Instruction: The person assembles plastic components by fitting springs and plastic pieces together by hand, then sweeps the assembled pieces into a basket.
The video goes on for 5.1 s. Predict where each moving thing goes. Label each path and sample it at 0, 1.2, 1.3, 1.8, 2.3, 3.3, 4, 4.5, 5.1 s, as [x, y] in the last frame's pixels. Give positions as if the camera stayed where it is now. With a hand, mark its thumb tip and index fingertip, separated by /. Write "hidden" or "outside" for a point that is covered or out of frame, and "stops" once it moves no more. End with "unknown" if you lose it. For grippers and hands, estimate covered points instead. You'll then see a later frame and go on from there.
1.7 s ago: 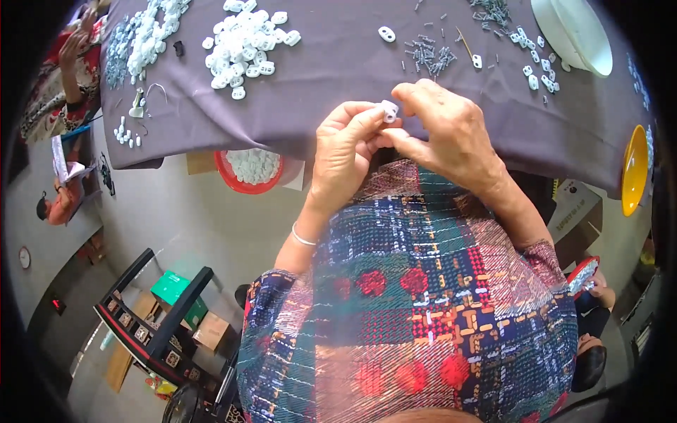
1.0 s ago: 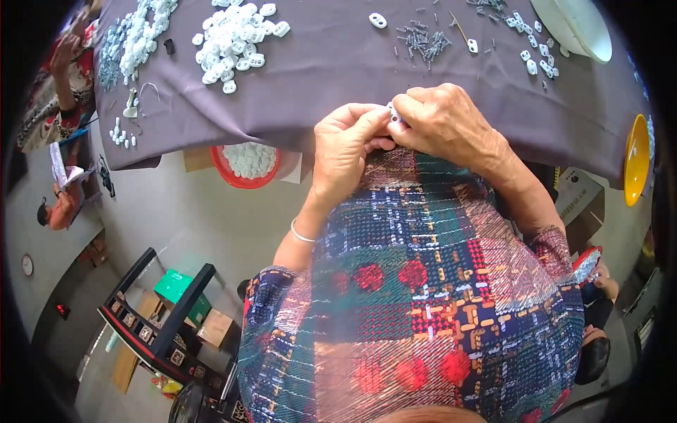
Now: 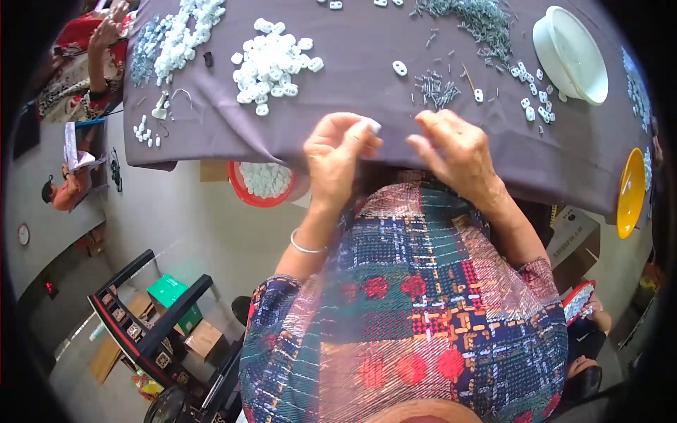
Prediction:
white plastic component: [373, 126] [395, 112] [381, 111] [377, 107] [387, 94] [406, 70] [406, 70] hidden hidden
bunch of white oval plastic shells: hidden hidden hidden hidden hidden outside outside [383, 48] [403, 60]
left hand: [365, 125]/[364, 122] [388, 118]/[386, 110] [376, 115]/[374, 109] [375, 112]/[373, 101] [387, 97]/[388, 87] [369, 13]/[364, 3] [393, 5]/outside [418, 94]/[410, 59] [398, 73]/[394, 53]
right hand: [415, 141]/[419, 118] [407, 123]/[405, 112] [425, 99]/[425, 89] [427, 44]/[427, 38] [445, 99]/[444, 94] [450, 114]/[453, 109] [440, 120]/[442, 116] [450, 132]/[451, 126] [453, 130]/[454, 126]

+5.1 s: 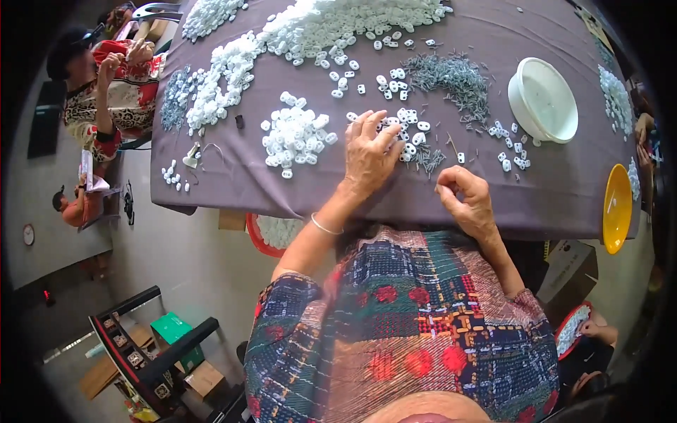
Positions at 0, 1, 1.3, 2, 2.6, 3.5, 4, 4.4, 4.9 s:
red plastic basket: [275, 234] [275, 234] [275, 234] [275, 234] [275, 234] [275, 234] [276, 227] [261, 258] [274, 271]
left hand: [396, 141]/[393, 124] [360, 119]/[356, 107] [357, 161]/[353, 150] [350, 147]/[348, 136] [362, 149]/[352, 130] [296, 256]/[297, 259] [304, 240]/[305, 234] [301, 276]/[297, 265] [317, 288]/[306, 271]
right hand: [441, 188]/[441, 184] [440, 183]/[441, 180] [395, 176]/[395, 171] [358, 127]/[359, 123] [361, 100]/[351, 92] [303, 142]/[296, 112] [309, 150]/[303, 117] [304, 133]/[305, 103] [302, 129]/[304, 107]

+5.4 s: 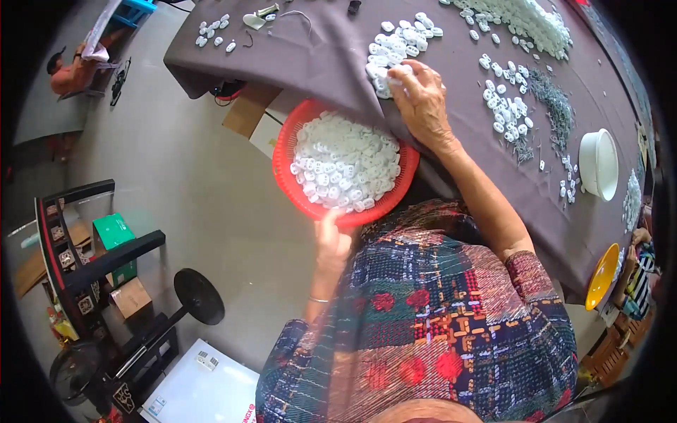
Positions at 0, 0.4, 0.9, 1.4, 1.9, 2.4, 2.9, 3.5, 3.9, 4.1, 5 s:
red plastic basket: [345, 162] [333, 159] [340, 160] [340, 155] [334, 162] [342, 156] [337, 159] [325, 165] [297, 142] [299, 139] [323, 145]
pile of assembled white plastic pieces: [396, 53] [399, 44] [394, 56] [357, 82] [327, 150] hidden hidden hidden hidden hidden hidden
left hand: [341, 212]/[329, 189] [344, 206]/[331, 183] [337, 209]/[327, 188] [336, 205]/[326, 185] [339, 207]/[328, 184] [339, 205]/[331, 184] [339, 207]/[331, 185] [331, 204]/[330, 190] [307, 172]/[307, 165] [310, 169]/[311, 165] [405, 140]/[410, 136]
right hand: [391, 87]/[392, 71] [350, 154]/[342, 139] [399, 20]/[407, 8] [353, 80]/[353, 60] [324, 165]/[308, 142] [329, 100]/[325, 77] [329, 127]/[316, 111] [392, 59]/[386, 40] [445, 89]/[438, 71] [463, 111]/[459, 95] [508, 169]/[511, 162]

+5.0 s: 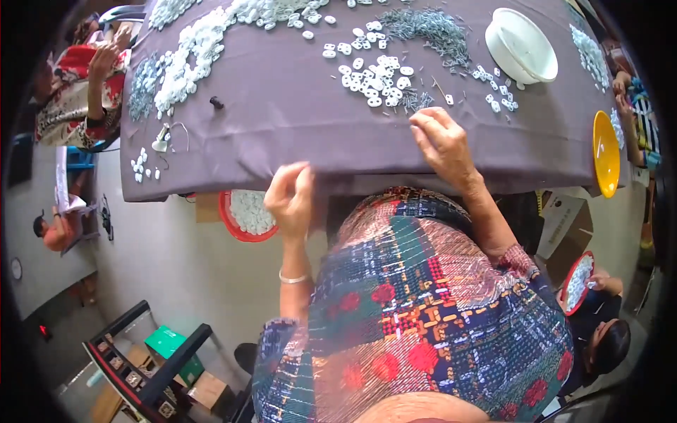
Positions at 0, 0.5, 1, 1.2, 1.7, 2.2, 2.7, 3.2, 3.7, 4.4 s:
small white two-hole plastic insert: hidden hidden hidden hidden hidden [361, 108] [365, 112] [371, 112] [409, 109] [429, 124]
left hand: [304, 172]/[305, 166] [356, 93]/[361, 85] [352, 99]/[353, 83] [359, 106]/[359, 90] [363, 91]/[361, 83] [358, 115]/[354, 105] [363, 116]/[359, 107] [368, 116]/[365, 110] [351, 113]/[347, 107] [376, 123]/[375, 117]
right hand: [416, 128]/[413, 120] [421, 120]/[420, 110] [400, 79]/[398, 71] [380, 93]/[375, 84] [397, 85]/[394, 74] [410, 115]/[405, 101] [377, 108]/[372, 104] [377, 109]/[371, 110] [416, 100]/[408, 101] [428, 125]/[424, 122]

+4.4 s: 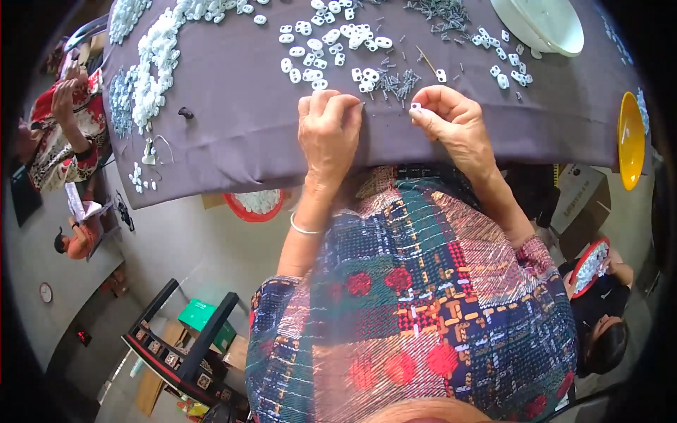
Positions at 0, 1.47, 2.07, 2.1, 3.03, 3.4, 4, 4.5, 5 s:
small white two-hole plastic insert: [416, 108] [399, 120] [387, 122] [387, 122] [399, 116] [397, 119] [386, 126] stops
small metal spring: [363, 104] [383, 126] [381, 125] [380, 125] [376, 127] stops
left hand: [355, 107]/[352, 102] [373, 128]/[369, 121] [377, 131]/[373, 124] [376, 130]/[373, 124] [371, 130]/[366, 124] [372, 129]/[367, 123] [371, 132]/[365, 124] stops
right hand: [413, 110]/[410, 104] [405, 118]/[398, 122] [390, 121]/[388, 121] [390, 121]/[388, 121] [402, 112]/[395, 103] [402, 118]/[395, 108] [393, 125]/[388, 121] [392, 127]/[387, 124] [387, 129]/[383, 129]

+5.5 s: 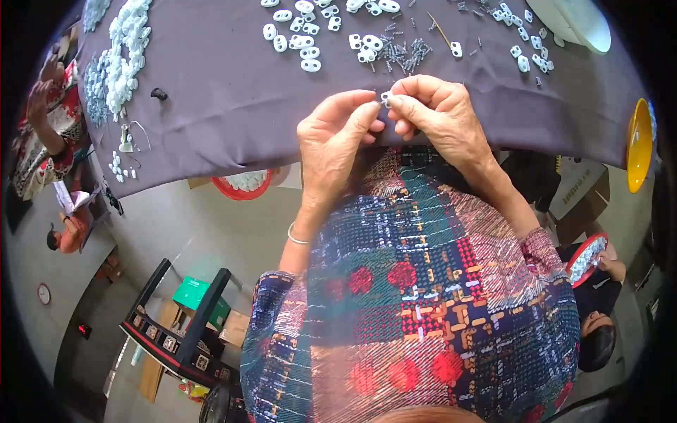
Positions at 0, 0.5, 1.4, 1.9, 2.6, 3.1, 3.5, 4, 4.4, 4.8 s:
small white two-hole plastic insert: [386, 99] [385, 106] [386, 91] [396, 89] [389, 101] [388, 110] [385, 105] [387, 99] stops
left hand: [370, 105]/[367, 94] [377, 108]/[382, 106] [313, 72]/[302, 66] [369, 104]/[365, 94] [377, 110]/[366, 96] [377, 113]/[368, 101] [376, 107]/[368, 100] [366, 101]/[368, 92] [376, 103]/[381, 104] [382, 102]/[387, 102]
right hand: [395, 96]/[388, 96] [391, 102]/[386, 104] [393, 88]/[386, 91] [403, 86]/[397, 86] [397, 101]/[391, 99] [393, 110]/[388, 110] [389, 103]/[385, 106] [393, 96]/[387, 100] stops

